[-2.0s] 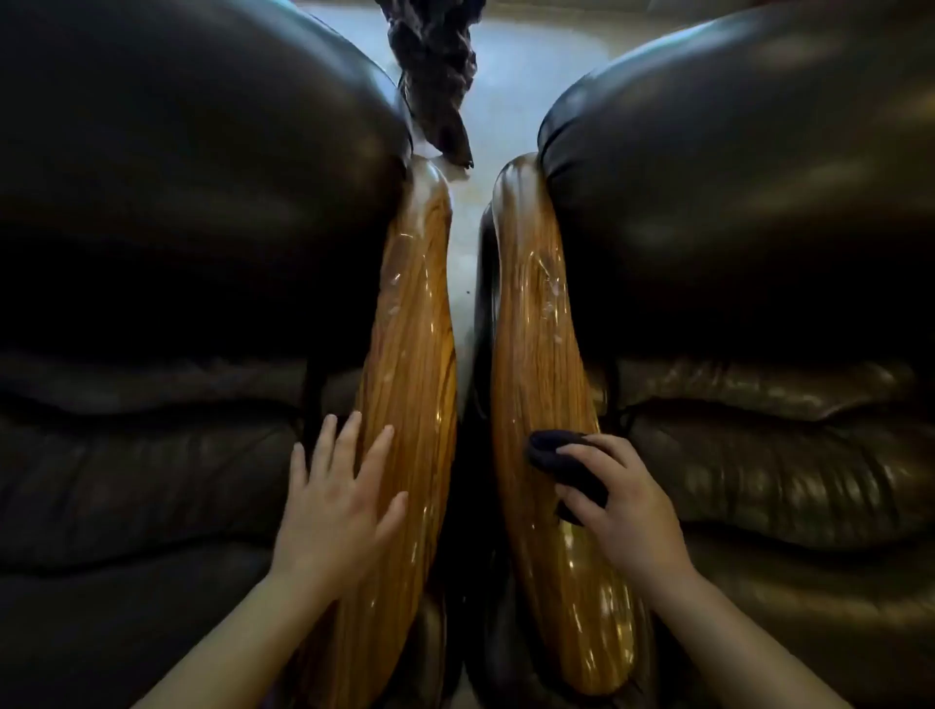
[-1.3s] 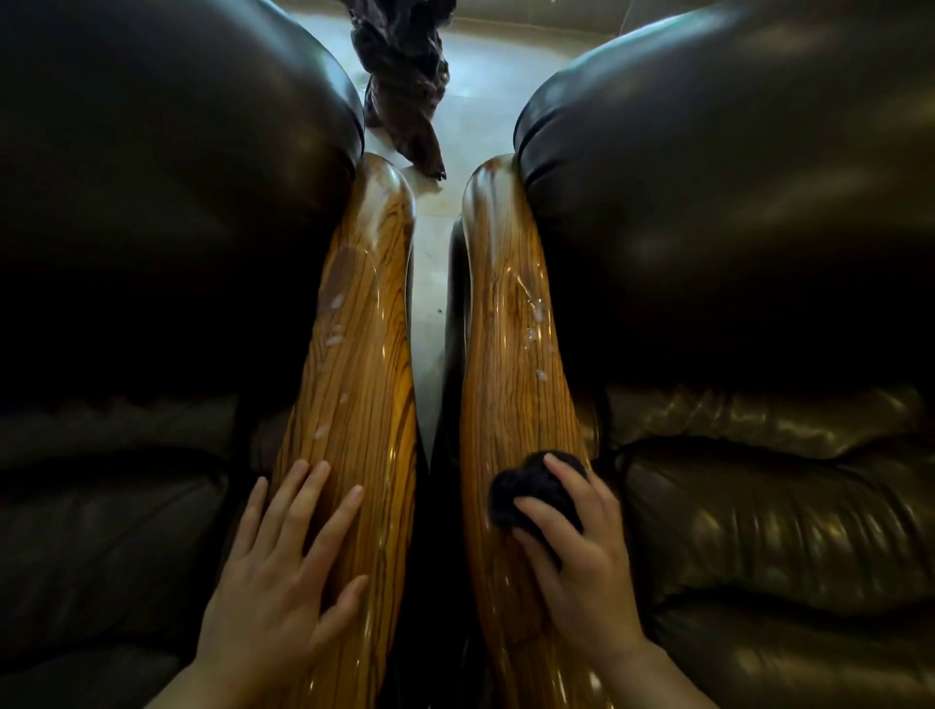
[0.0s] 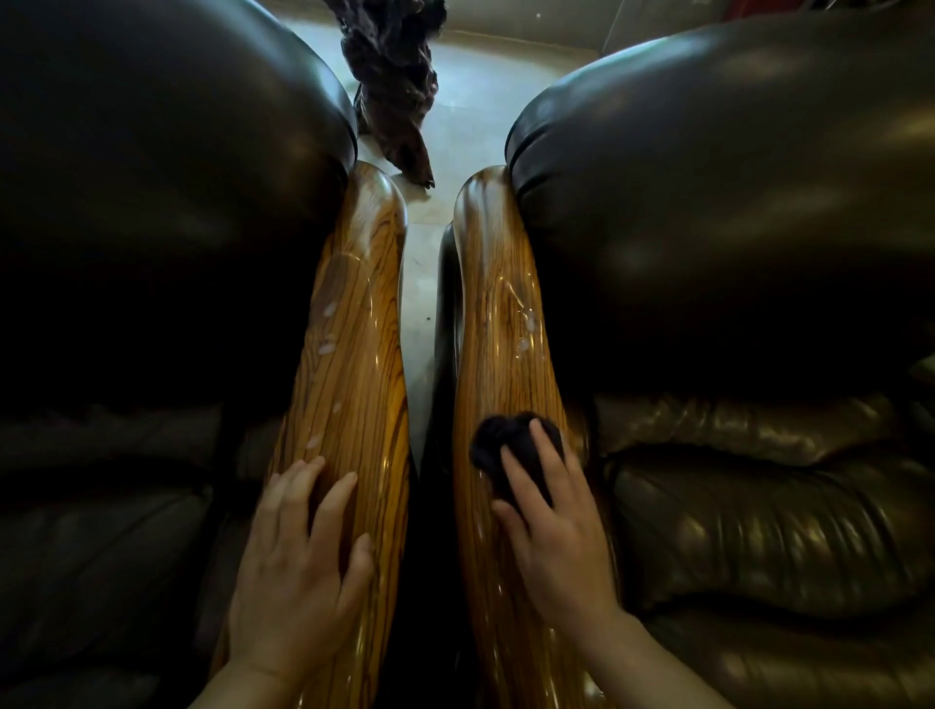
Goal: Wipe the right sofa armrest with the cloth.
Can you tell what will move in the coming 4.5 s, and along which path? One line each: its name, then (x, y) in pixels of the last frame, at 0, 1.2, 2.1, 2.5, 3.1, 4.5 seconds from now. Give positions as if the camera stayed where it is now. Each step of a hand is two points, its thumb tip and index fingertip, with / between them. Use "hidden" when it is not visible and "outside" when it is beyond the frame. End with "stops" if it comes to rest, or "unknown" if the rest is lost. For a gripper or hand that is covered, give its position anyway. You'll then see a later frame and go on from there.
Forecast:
dark cloth: (511, 449) (507, 420) (533, 372) (504, 388) (488, 373) (483, 386)
right hand: (502, 497)/(509, 443) (501, 457)/(503, 415) (522, 393)/(531, 361) (502, 420)/(505, 385) (478, 401)/(485, 363) (473, 429)/(462, 394)

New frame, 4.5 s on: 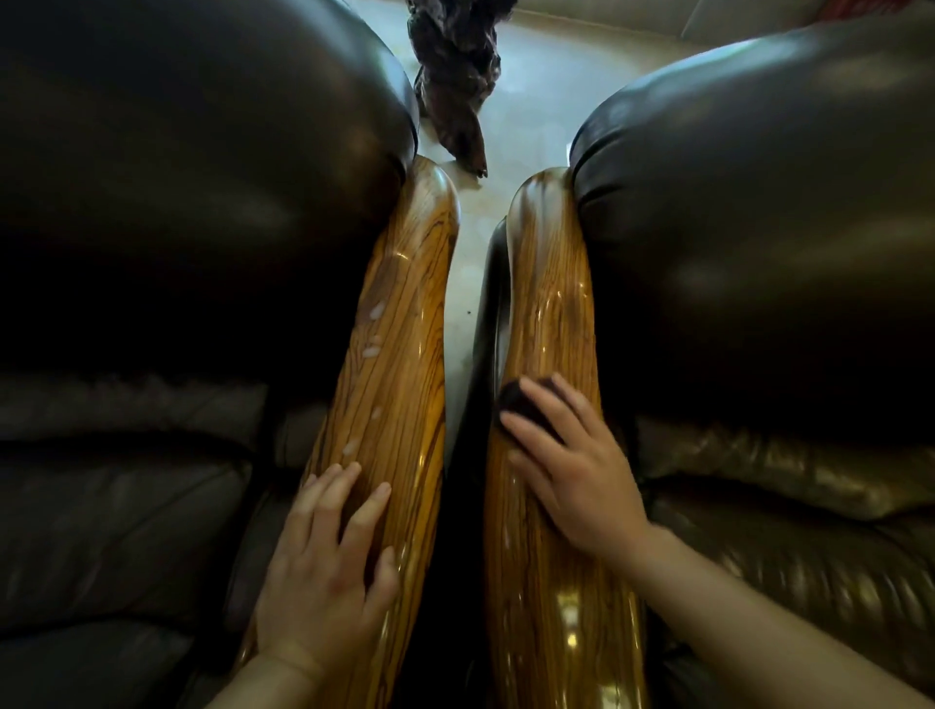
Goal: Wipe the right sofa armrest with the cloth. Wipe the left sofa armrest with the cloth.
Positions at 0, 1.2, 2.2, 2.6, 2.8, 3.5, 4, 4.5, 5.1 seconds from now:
dark cloth: (526, 408) (519, 392) (490, 482) (575, 405) (594, 489) (527, 503) (524, 424) (340, 424) (392, 450)
left hand: (386, 549)/(379, 487) (387, 549)/(381, 487) (385, 548)/(376, 487) (386, 547)/(374, 485) (387, 548)/(374, 484) (386, 549)/(374, 485) (383, 548)/(377, 486) (336, 582)/(329, 515) (360, 522)/(352, 470)
right hand: (512, 452)/(503, 413) (521, 429)/(505, 405) (480, 540)/(474, 524) (557, 431)/(564, 396) (561, 523)/(582, 474) (502, 561)/(490, 517) (496, 460)/(498, 430) (337, 445)/(335, 415) (380, 486)/(384, 444)

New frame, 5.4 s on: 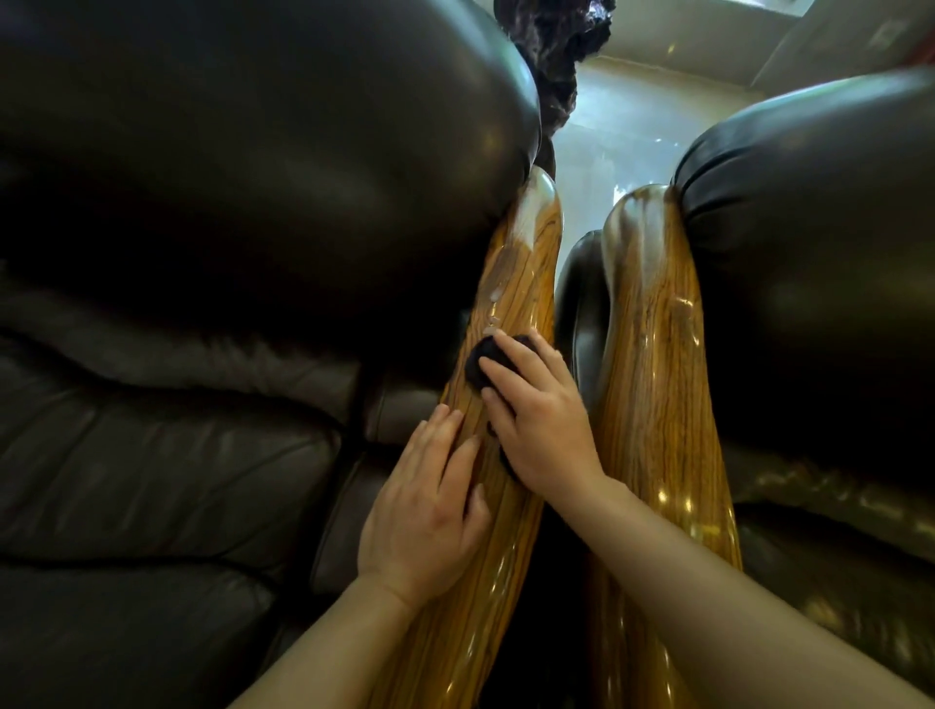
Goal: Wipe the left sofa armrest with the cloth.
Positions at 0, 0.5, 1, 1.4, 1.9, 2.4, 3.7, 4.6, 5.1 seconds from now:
dark cloth: (494, 364) (466, 385) (499, 356) (494, 345) (526, 354) (517, 319) (495, 319) (542, 270) (472, 313)
right hand: (490, 386)/(482, 358) (478, 409)/(465, 383) (505, 380)/(501, 352) (499, 369)/(495, 341) (536, 311)/(519, 297) (510, 350)/(509, 319) (497, 349)/(488, 326) (525, 277)/(538, 260) (456, 308)/(457, 319)

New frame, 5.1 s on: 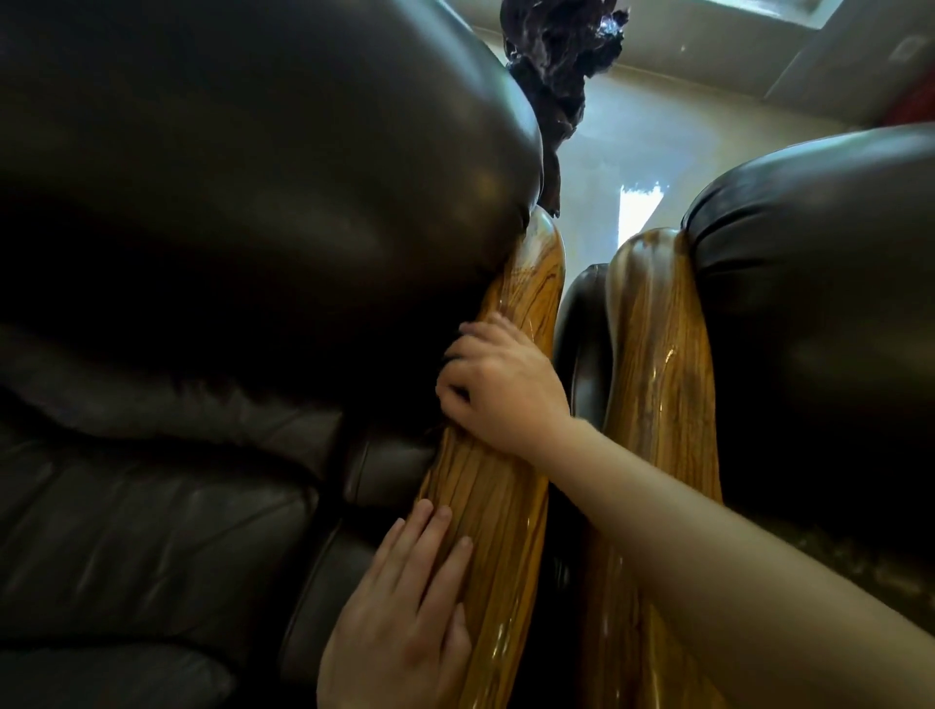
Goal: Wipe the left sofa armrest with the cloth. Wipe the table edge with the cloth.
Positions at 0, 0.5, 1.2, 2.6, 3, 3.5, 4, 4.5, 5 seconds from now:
dark cloth: (460, 387) (525, 280) (451, 480) outside outside outside hidden hidden hidden
left hand: (456, 601)/(464, 538) (458, 603)/(464, 536) outside/(439, 645) outside outside outside unknown
right hand: (442, 384)/(444, 392) (506, 293)/(510, 276) (431, 528)/(425, 489) outside outside outside unknown

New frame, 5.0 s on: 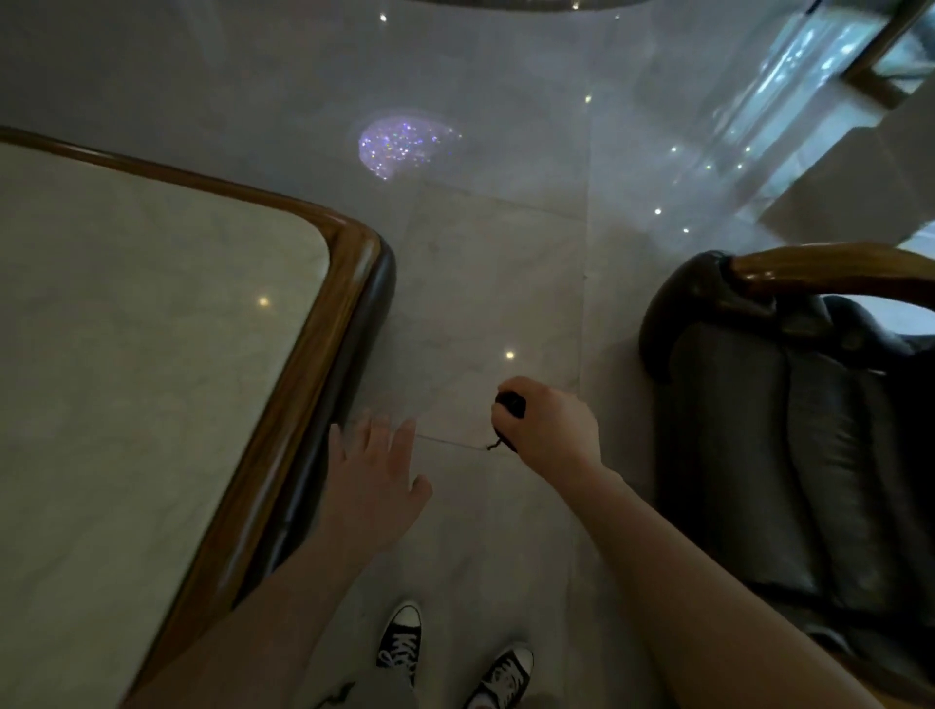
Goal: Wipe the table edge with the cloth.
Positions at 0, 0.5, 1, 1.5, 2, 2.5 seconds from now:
dark cloth: (508, 412) (435, 383) (298, 419) (196, 432) (191, 419) (194, 407)
left hand: (417, 482)/(401, 433) (371, 441)/(327, 393) (227, 495)/(176, 456) (140, 512)/(105, 482) (180, 479)/(152, 464) (192, 480)/(157, 463)
right hand: (500, 402)/(499, 387) (424, 377)/(422, 376) (271, 414)/(278, 397) (171, 431)/(180, 415) (180, 421)/(180, 405) (188, 435)/(187, 405)

